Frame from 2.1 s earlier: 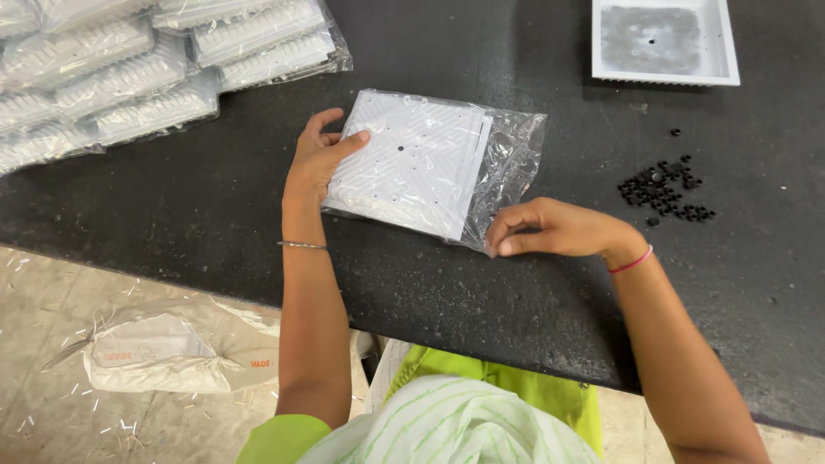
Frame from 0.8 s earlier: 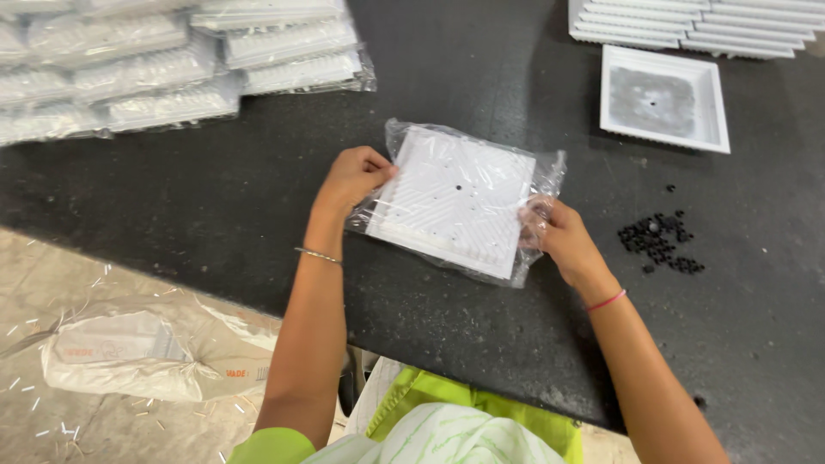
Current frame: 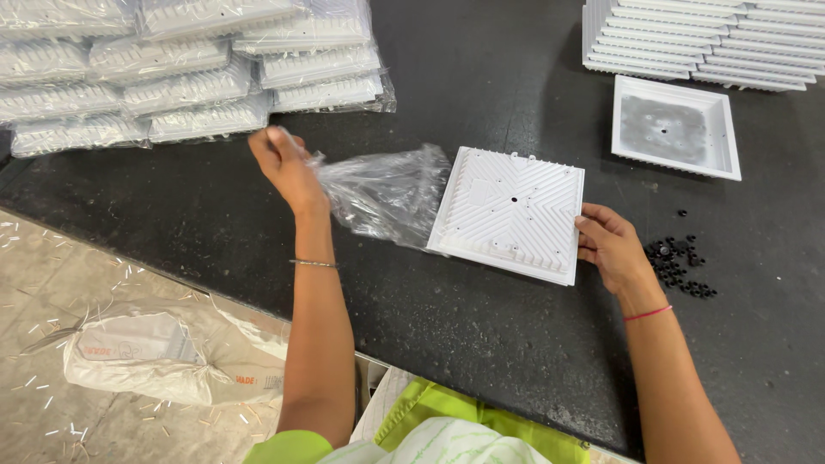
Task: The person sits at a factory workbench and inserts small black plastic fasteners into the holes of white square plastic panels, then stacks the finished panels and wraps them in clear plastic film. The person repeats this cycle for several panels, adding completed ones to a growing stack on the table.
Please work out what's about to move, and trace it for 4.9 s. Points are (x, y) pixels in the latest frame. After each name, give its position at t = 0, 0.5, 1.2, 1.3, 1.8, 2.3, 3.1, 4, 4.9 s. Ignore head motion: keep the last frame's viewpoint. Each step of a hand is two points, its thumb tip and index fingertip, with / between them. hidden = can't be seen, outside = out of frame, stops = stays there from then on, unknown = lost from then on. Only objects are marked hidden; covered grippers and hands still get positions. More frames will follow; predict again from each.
white square ribbed plastic panel: (509, 213) (511, 207) (534, 190) (534, 191) (513, 209) (511, 213) (504, 208) (478, 210) (459, 205)
clear plastic bag: (383, 196) (397, 190) (214, 239) (151, 274) hidden hidden hidden hidden hidden
left hand: (287, 121)/(290, 129) (428, 212)/(418, 183) (185, 239)/(185, 220) (138, 271)/(117, 257) (288, 262)/(277, 254) (308, 276)/(299, 259) (307, 161)/(278, 138) (429, 171)/(432, 157) (416, 152)/(421, 155)
right hand: (580, 219)/(572, 211) (579, 216)/(570, 207) (597, 202)/(593, 195) (597, 203)/(592, 198) (581, 218)/(573, 212) (578, 223)/(570, 216) (590, 203)/(601, 188) (542, 232)/(546, 204) (549, 217)/(616, 166)

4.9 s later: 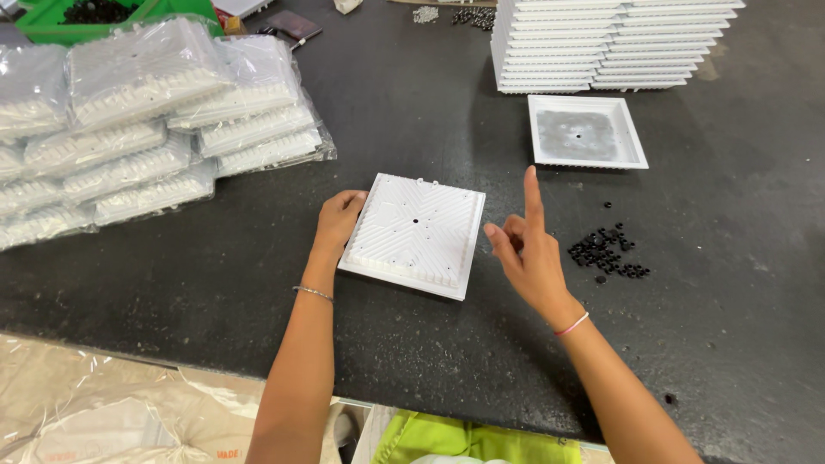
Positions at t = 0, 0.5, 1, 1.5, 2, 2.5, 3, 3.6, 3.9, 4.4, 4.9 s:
white square ribbed plastic panel: (414, 233) (417, 232) (416, 231) (416, 231) (414, 232) (416, 233) (401, 229) (342, 213) (348, 212) (409, 225) (460, 249)
left hand: (364, 191)/(370, 192) (364, 190)/(366, 189) (364, 191)/(368, 189) (362, 196)/(363, 192) (362, 193)/(366, 191) (368, 195)/(371, 194) (353, 195)/(351, 193) (282, 194)/(279, 192) (296, 184)/(290, 191) (372, 194)/(358, 187) (420, 224)/(406, 207)
right hand: (490, 229)/(538, 174) (482, 229)/(514, 154) (405, 248)/(396, 174) (353, 258)/(345, 193) (357, 282)/(335, 232) (501, 222)/(495, 205) (488, 239)/(502, 205) (476, 240)/(506, 189) (450, 259)/(448, 237) (466, 245)/(458, 243) (533, 247)/(529, 261)

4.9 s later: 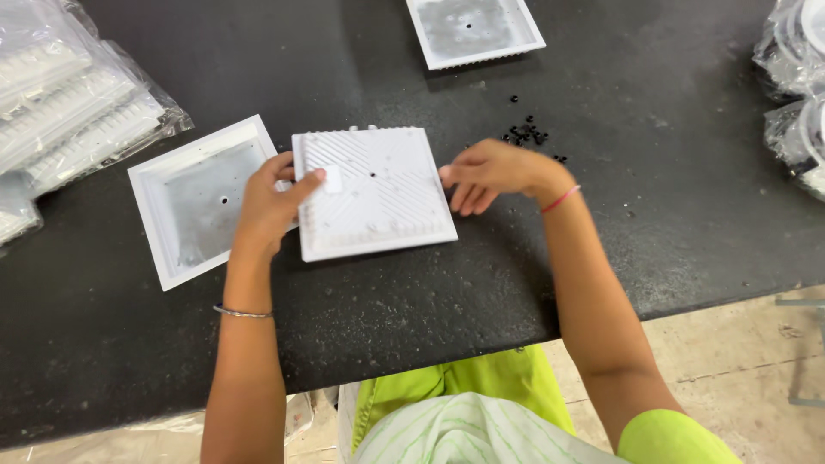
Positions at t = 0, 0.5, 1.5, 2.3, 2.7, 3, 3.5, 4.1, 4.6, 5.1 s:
white square ribbed plastic panel: (374, 189) (407, 200) (398, 197) (402, 196) (400, 196) (400, 199) (398, 201) (396, 189) (421, 54) outside
small black plastic fastener: hidden hidden (401, 178) (397, 185) (391, 188) (392, 189) (395, 184) (399, 179) (404, 86) outside
left hand: (321, 175)/(302, 160) (355, 191)/(320, 164) (356, 184)/(334, 176) (360, 182)/(333, 169) (358, 184)/(332, 170) (358, 187)/(329, 168) (360, 193)/(330, 169) (356, 183)/(315, 144) (305, 144)/(242, 100) (296, 161)/(259, 130)
right hand: (448, 164)/(450, 179) (540, 126)/(537, 118) (413, 171)/(415, 168) (405, 174)/(410, 166) (418, 192)/(400, 182) (424, 193)/(402, 190) (417, 194)/(402, 196) (465, 161)/(454, 141) (486, 104)/(483, 69) (501, 32)/(481, 19)

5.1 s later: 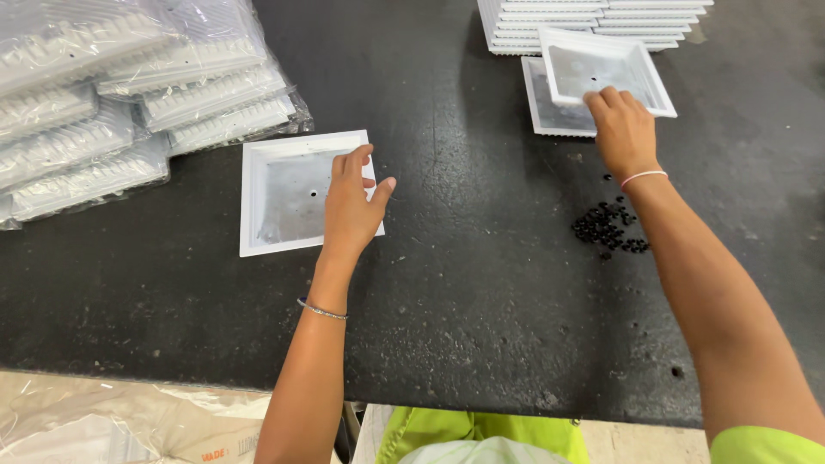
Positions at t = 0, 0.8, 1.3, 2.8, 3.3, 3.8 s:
white square ribbed plastic panel: (605, 72) (584, 90) stops
white square ribbed plastic panel: (309, 192) (307, 193) (372, 198) (437, 210) (438, 209) (445, 205)
small black plastic fastener: (594, 79) (578, 96) stops
left hand: (393, 184)/(370, 149) (387, 198)/(362, 173) (451, 234)/(437, 182) (353, 197)/(379, 172) (370, 195)/(387, 185) (379, 180)/(387, 192)
right hand: (602, 117)/(587, 102) (582, 140)/(571, 124) (538, 176)/(530, 158) (541, 199)/(529, 183) (522, 219)/(500, 211) (515, 204)/(507, 201)

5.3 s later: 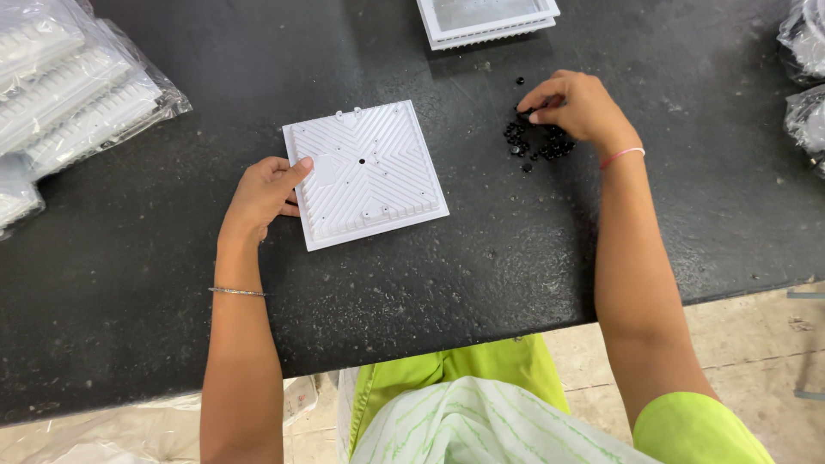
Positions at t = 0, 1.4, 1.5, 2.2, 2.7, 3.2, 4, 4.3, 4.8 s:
white square ribbed plastic panel: (365, 173) (378, 165) (378, 165) (378, 164) (377, 165) (376, 165) (374, 144) (303, 86) outside
small black plastic fastener: hidden (395, 127) (370, 142) (365, 154) (365, 157) (368, 152) (373, 146) (402, 77) outside
left hand: (308, 161)/(304, 171) (326, 154)/(317, 171) (327, 153)/(316, 171) (330, 152)/(319, 168) (331, 151)/(319, 170) (330, 154)/(319, 172) (321, 142)/(308, 128) (262, 117)/(212, 84) (285, 135)/(235, 97)
right hand: (534, 119)/(526, 104) (412, 129)/(404, 117) (385, 143)/(376, 132) (383, 157)/(370, 147) (397, 159)/(371, 149) (409, 164)/(373, 157) (445, 145)/(425, 127) (406, 143)/(398, 124) (504, 4)/outside

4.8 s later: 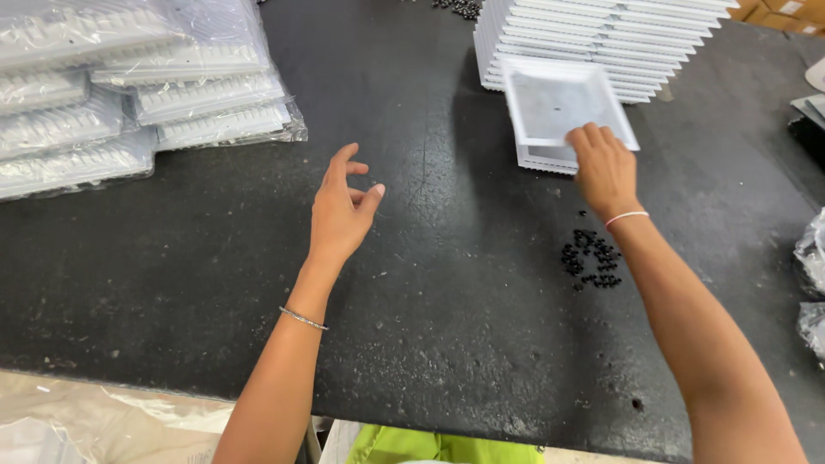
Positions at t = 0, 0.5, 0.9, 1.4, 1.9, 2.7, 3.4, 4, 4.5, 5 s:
white square ribbed plastic panel: (566, 103) (573, 121) (571, 124) stops
small black plastic fastener: (557, 110) (566, 126) stops
plastic-wrapped pack of white panels: (84, 28) (84, 28) (84, 28) (84, 28) (84, 28) outside (163, 30) (398, 154) (481, 197) (475, 212)
left hand: (378, 191)/(351, 149) (373, 192)/(352, 154) (375, 197)/(358, 161) (375, 200)/(361, 170) (369, 184)/(349, 155) outside (143, 74)/(151, 65) (366, 180)/(361, 160) (447, 245)/(443, 191) (493, 253)/(489, 185)
right hand: (583, 155)/(571, 142) (586, 167)/(577, 154) (589, 167)/(572, 153) (523, 207)/(517, 183) (445, 267)/(437, 254) (439, 266)/(434, 258) (436, 264)/(431, 252) (522, 210)/(516, 191) (518, 226)/(547, 181) (513, 232)/(525, 180)

